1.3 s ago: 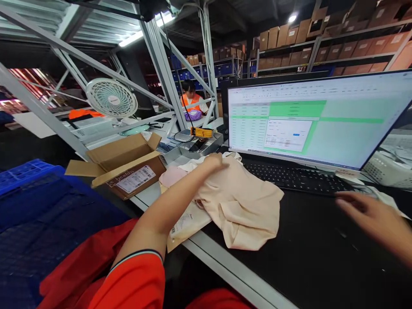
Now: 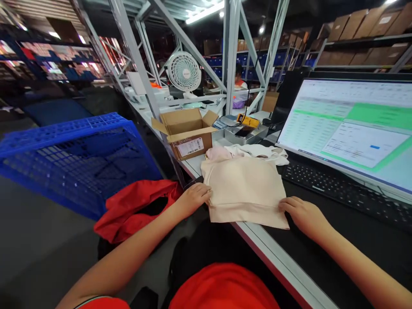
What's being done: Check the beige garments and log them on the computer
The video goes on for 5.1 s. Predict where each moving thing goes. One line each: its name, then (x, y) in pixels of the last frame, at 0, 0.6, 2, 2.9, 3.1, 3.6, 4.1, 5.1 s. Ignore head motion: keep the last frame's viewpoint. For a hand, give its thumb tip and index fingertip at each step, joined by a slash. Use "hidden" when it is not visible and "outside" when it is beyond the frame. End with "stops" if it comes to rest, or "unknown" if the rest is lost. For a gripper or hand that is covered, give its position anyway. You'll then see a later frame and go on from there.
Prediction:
beige garment: (246, 191) (247, 189) (177, 175) (32, 280) outside outside outside hidden
left hand: (206, 195)/(212, 195) (217, 214)/(217, 215) (28, 191)/(68, 174) unknown
right hand: (290, 209)/(279, 209) (278, 216)/(277, 219) (198, 147)/(171, 121) outside outside unknown

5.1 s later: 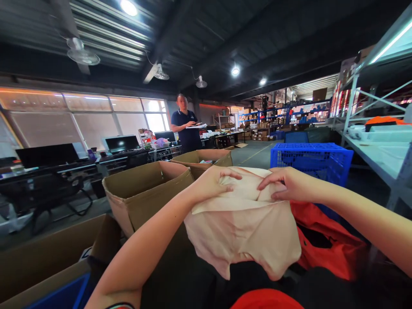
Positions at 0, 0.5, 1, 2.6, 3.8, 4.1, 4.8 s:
beige garment: (245, 223) (245, 226) (253, 245) hidden hidden hidden hidden
left hand: (235, 190)/(243, 180) (242, 191)/(249, 181) (254, 201)/(260, 188) unknown
right hand: (275, 196)/(259, 192) (285, 198)/(266, 194) unknown

